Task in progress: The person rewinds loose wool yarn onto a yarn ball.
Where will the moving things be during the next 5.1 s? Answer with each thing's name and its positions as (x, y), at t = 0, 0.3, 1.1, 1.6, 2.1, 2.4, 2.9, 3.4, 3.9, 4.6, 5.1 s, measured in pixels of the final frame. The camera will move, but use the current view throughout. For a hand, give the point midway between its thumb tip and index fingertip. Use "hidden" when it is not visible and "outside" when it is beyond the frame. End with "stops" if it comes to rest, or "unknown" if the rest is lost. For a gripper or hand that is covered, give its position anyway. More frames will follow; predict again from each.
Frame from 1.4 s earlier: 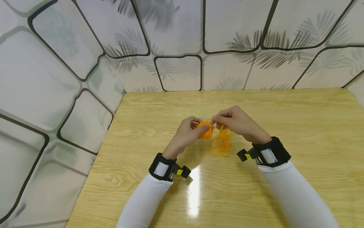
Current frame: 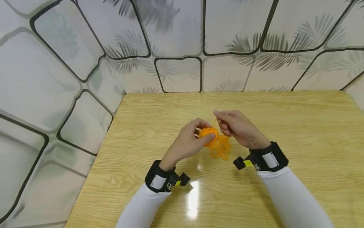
orange yarn ball: (209, 137) (202, 118) (198, 113) (207, 140) (205, 132) (202, 120) (210, 128) (212, 140) (205, 117) (211, 131) (211, 133)
left hand: (212, 131) (204, 115) (194, 108) (207, 131) (205, 126) (199, 113) (208, 119) (215, 131) (201, 110) (211, 122) (213, 126)
right hand: (219, 120) (207, 129) (209, 136) (217, 126) (212, 125) (206, 140) (215, 141) (223, 125) (211, 149) (220, 135) (217, 133)

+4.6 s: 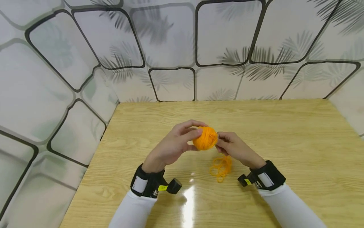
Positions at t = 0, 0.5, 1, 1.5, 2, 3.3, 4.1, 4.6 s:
orange yarn ball: (205, 138) (205, 139) (201, 125) (207, 141) (207, 152) (205, 140) (200, 142) (198, 128)
left hand: (204, 129) (207, 133) (196, 118) (204, 131) (209, 143) (200, 131) (202, 136) (197, 122)
right hand: (214, 142) (211, 139) (205, 154) (209, 147) (216, 131) (210, 146) (210, 135) (205, 155)

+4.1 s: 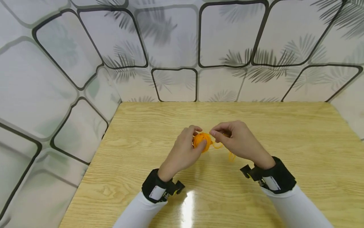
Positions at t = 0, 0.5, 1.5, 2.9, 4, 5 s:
orange yarn ball: (202, 142) (200, 129) (205, 140) (201, 142) (200, 132) (198, 142)
left hand: (204, 136) (199, 122) (202, 129) (200, 133) (194, 123) (196, 131)
right hand: (211, 135) (206, 155) (212, 148) (212, 144) (203, 168) (212, 157)

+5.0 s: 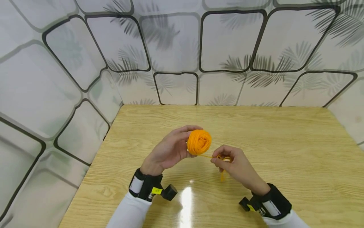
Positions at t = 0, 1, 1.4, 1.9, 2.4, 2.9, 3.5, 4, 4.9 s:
orange yarn ball: (199, 142) (205, 169) (205, 164) (207, 158) (201, 140) (198, 134) (199, 143) (203, 153) (198, 151)
left hand: (197, 132) (208, 157) (208, 154) (207, 151) (199, 133) (194, 127) (199, 134) (204, 145) (202, 147)
right hand: (212, 158) (221, 139) (223, 135) (218, 139) (207, 154) (204, 158) (213, 152) (217, 146) (217, 143)

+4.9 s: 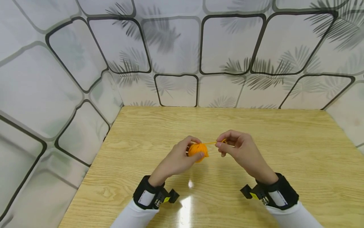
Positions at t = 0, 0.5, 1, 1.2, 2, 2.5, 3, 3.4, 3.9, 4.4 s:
orange yarn ball: (198, 152) (193, 137) (189, 128) (190, 128) (198, 146) (204, 161) (201, 155) (201, 146) stops
left hand: (202, 148) (193, 132) (185, 124) (186, 123) (198, 138) (206, 155) (204, 150) (202, 142) (201, 137) (202, 140)
right hand: (217, 144) (207, 156) (202, 163) (200, 164) (209, 154) (217, 146) (212, 151) (207, 154) (207, 160) (205, 154)

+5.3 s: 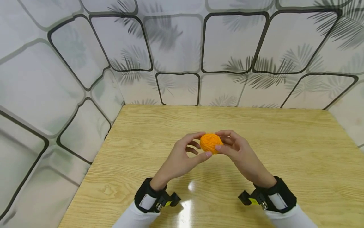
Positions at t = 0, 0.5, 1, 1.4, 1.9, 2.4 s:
right hand: (216, 140) (211, 145) stops

